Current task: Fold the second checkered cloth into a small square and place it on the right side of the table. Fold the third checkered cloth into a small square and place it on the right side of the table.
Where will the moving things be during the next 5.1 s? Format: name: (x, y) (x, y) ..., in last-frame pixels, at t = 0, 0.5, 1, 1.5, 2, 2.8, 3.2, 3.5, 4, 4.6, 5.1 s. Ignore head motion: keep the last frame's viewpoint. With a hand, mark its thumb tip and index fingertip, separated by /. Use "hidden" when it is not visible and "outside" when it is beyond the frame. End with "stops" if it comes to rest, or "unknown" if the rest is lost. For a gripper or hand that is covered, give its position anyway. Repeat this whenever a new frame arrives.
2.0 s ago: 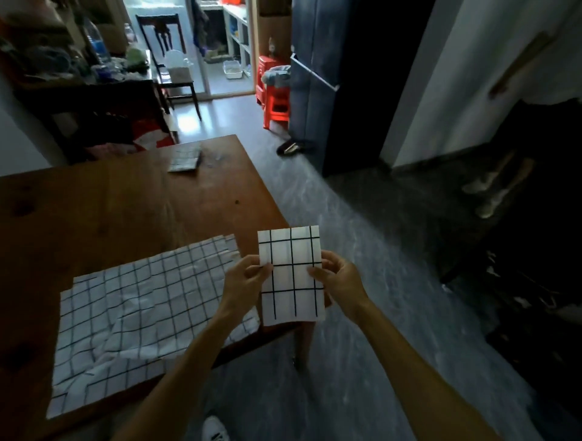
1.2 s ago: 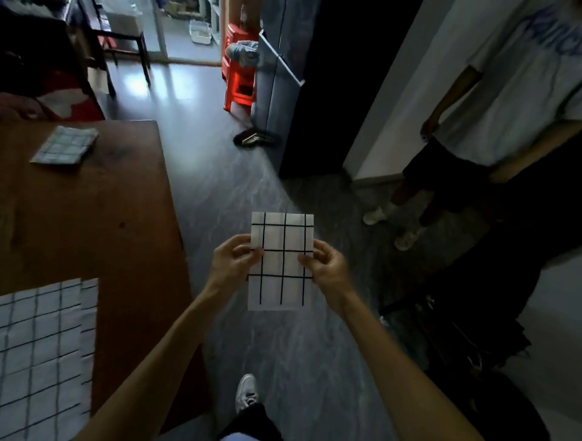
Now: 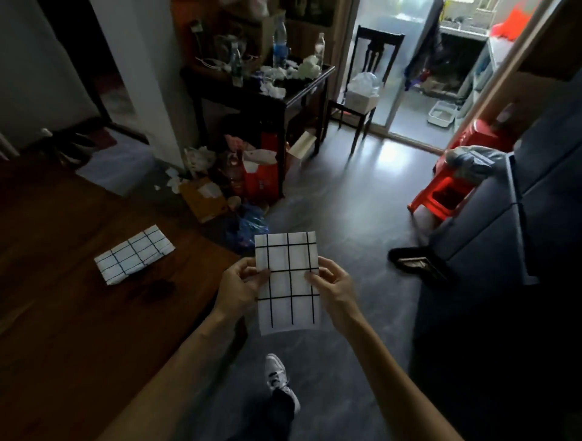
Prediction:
small folded checkered cloth: (287, 282) (258, 176) (189, 143) (116, 175) (93, 218) stops
left hand: (270, 270)/(269, 265) (241, 164)/(238, 160) (173, 135)/(167, 136) (103, 177)/(100, 176) (84, 225)/(78, 232) (55, 188)/(60, 216) (261, 186)/(278, 222) (392, 207)/(430, 262) unknown
right hand: (304, 276)/(306, 260) (268, 165)/(264, 156) (194, 129)/(186, 124) (106, 161)/(93, 158) (76, 205)/(65, 209) (13, 185)/outside (208, 201)/(196, 228) (326, 230)/(328, 270) unknown

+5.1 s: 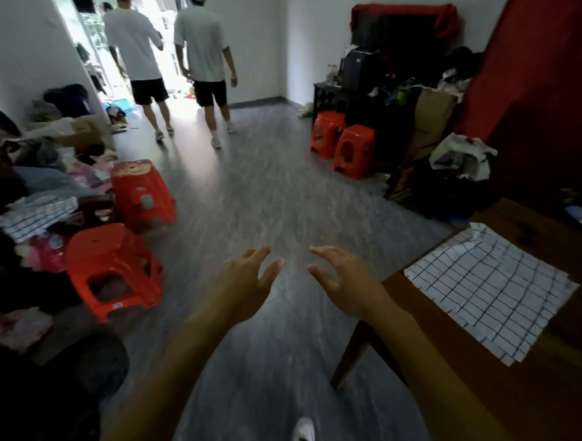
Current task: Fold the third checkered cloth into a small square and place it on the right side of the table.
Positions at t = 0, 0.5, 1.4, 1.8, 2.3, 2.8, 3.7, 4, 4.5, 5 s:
white checkered cloth: (491, 288) (491, 288) (491, 288) (491, 288) (491, 288) (491, 285) (552, 273) outside outside (579, 261)
left hand: (282, 257)/(271, 243) (350, 181)/(344, 180) (408, 170)/(418, 172) (460, 191)/(468, 194) (491, 217)/(488, 223) (502, 229)/(512, 234) outside outside outside (563, 189)/(562, 192)
right hand: (308, 264)/(311, 244) (365, 186)/(371, 182) (410, 180)/(423, 185) (462, 198)/(475, 202) (495, 218)/(506, 223) (503, 241)/(515, 234) outside outside outside (537, 223)/(536, 231)

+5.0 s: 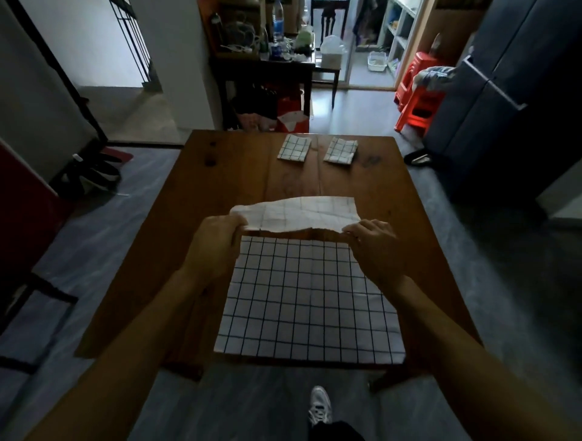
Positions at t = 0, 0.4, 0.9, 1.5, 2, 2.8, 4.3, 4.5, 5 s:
white checkered cloth: (296, 216) (298, 268) (309, 298) (317, 283) (317, 288) stops
left hand: (245, 227)/(250, 228) (237, 310)/(241, 310) (249, 287)/(250, 288) (288, 227)/(287, 227) (304, 265)/(302, 252) (296, 309)/(284, 283) (269, 311)/(269, 292) (284, 308)/(281, 287) (304, 305)/(301, 282)
right hand: (344, 232)/(346, 233) (349, 323)/(348, 317) (356, 311)/(360, 310) (359, 245)/(362, 245) (331, 273)/(335, 258) (321, 314)/(333, 295) (294, 316)/(301, 295) (298, 315)/(303, 296) (305, 306)/(308, 286)

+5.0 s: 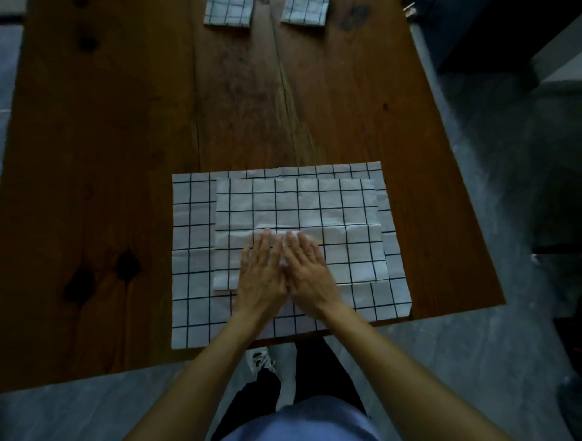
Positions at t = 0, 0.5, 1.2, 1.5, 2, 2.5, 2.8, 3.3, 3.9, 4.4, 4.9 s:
white checkered cloth: (298, 232) (298, 232) (294, 233) (296, 233) (296, 235) (296, 234) (296, 234) (299, 231) (295, 251) (285, 291) (281, 252)
left hand: (283, 267)/(274, 235) (277, 272)/(256, 239) (257, 277)/(230, 248) (276, 287)/(262, 256) (287, 298)/(276, 265) (278, 300)/(273, 268) (297, 286)/(295, 282) (291, 276)/(292, 277) (308, 282)/(311, 276) (273, 238)/(278, 212) (288, 192)/(292, 191)
right hand: (285, 267)/(284, 238) (342, 260)/(354, 233) (343, 270)/(356, 243) (293, 286)/(298, 257) (283, 304)/(287, 272) (324, 305)/(340, 271) (315, 294)/(324, 264) (315, 298)/(319, 272) (313, 259)/(306, 246) (327, 237)/(294, 229) (313, 187)/(308, 173)

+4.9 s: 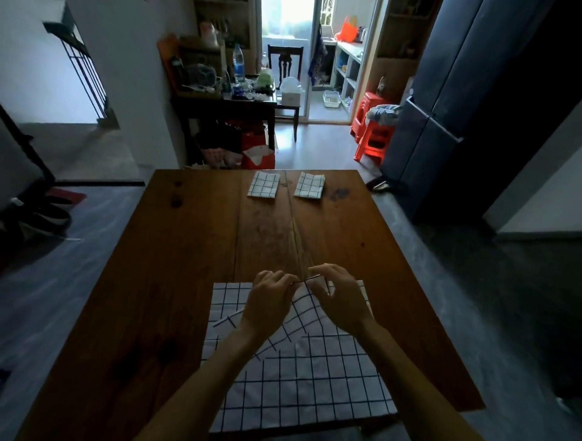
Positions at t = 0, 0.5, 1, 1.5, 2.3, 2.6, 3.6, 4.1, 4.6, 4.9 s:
white checkered cloth: (291, 318) (312, 260) (321, 248) (313, 253) (294, 265) (294, 258) (301, 261) (300, 263) stops
left hand: (297, 280)/(298, 282) (298, 242)/(292, 245) (262, 250)/(263, 244) (289, 233)/(284, 239) (297, 232)/(289, 228) (290, 237)/(281, 232) (307, 233)/(306, 238) (303, 240)/(305, 240) (301, 234)/(301, 220) (303, 238)/(297, 213)
right hand: (310, 278)/(308, 273) (340, 228)/(336, 230) (336, 220)/(332, 228) (328, 223)/(325, 228) (298, 237)/(298, 239) (303, 235)/(302, 239) (306, 243)/(304, 242) (304, 244)/(305, 246) (302, 248)/(307, 256) (304, 253)/(308, 258)

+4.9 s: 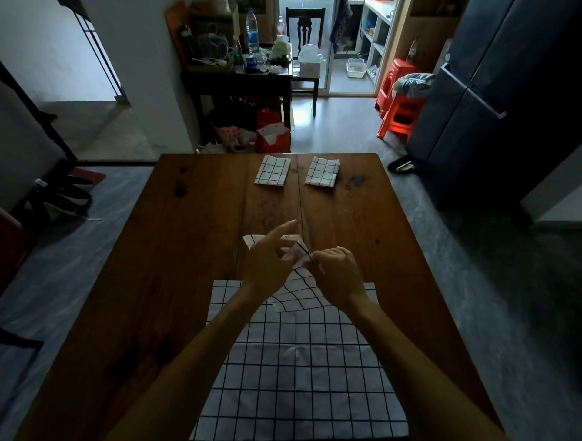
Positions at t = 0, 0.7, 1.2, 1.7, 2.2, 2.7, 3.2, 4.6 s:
white checkered cloth: (296, 277) (303, 278) (313, 267) (306, 269) (293, 267) (304, 278) (296, 275) (311, 269)
left hand: (301, 248)/(295, 218) (294, 246)/(296, 249) (304, 256)/(303, 252) (288, 249)/(287, 252) (282, 239)/(285, 238) (304, 246)/(307, 247) (282, 228)/(285, 230) (293, 248)/(291, 255)
right hand: (304, 262)/(308, 267) (310, 256)/(310, 258) (316, 251)/(316, 255) (328, 240)/(327, 242) (316, 255)/(316, 274) (311, 251)/(310, 251) (327, 273)/(325, 274) (326, 249)/(323, 247)

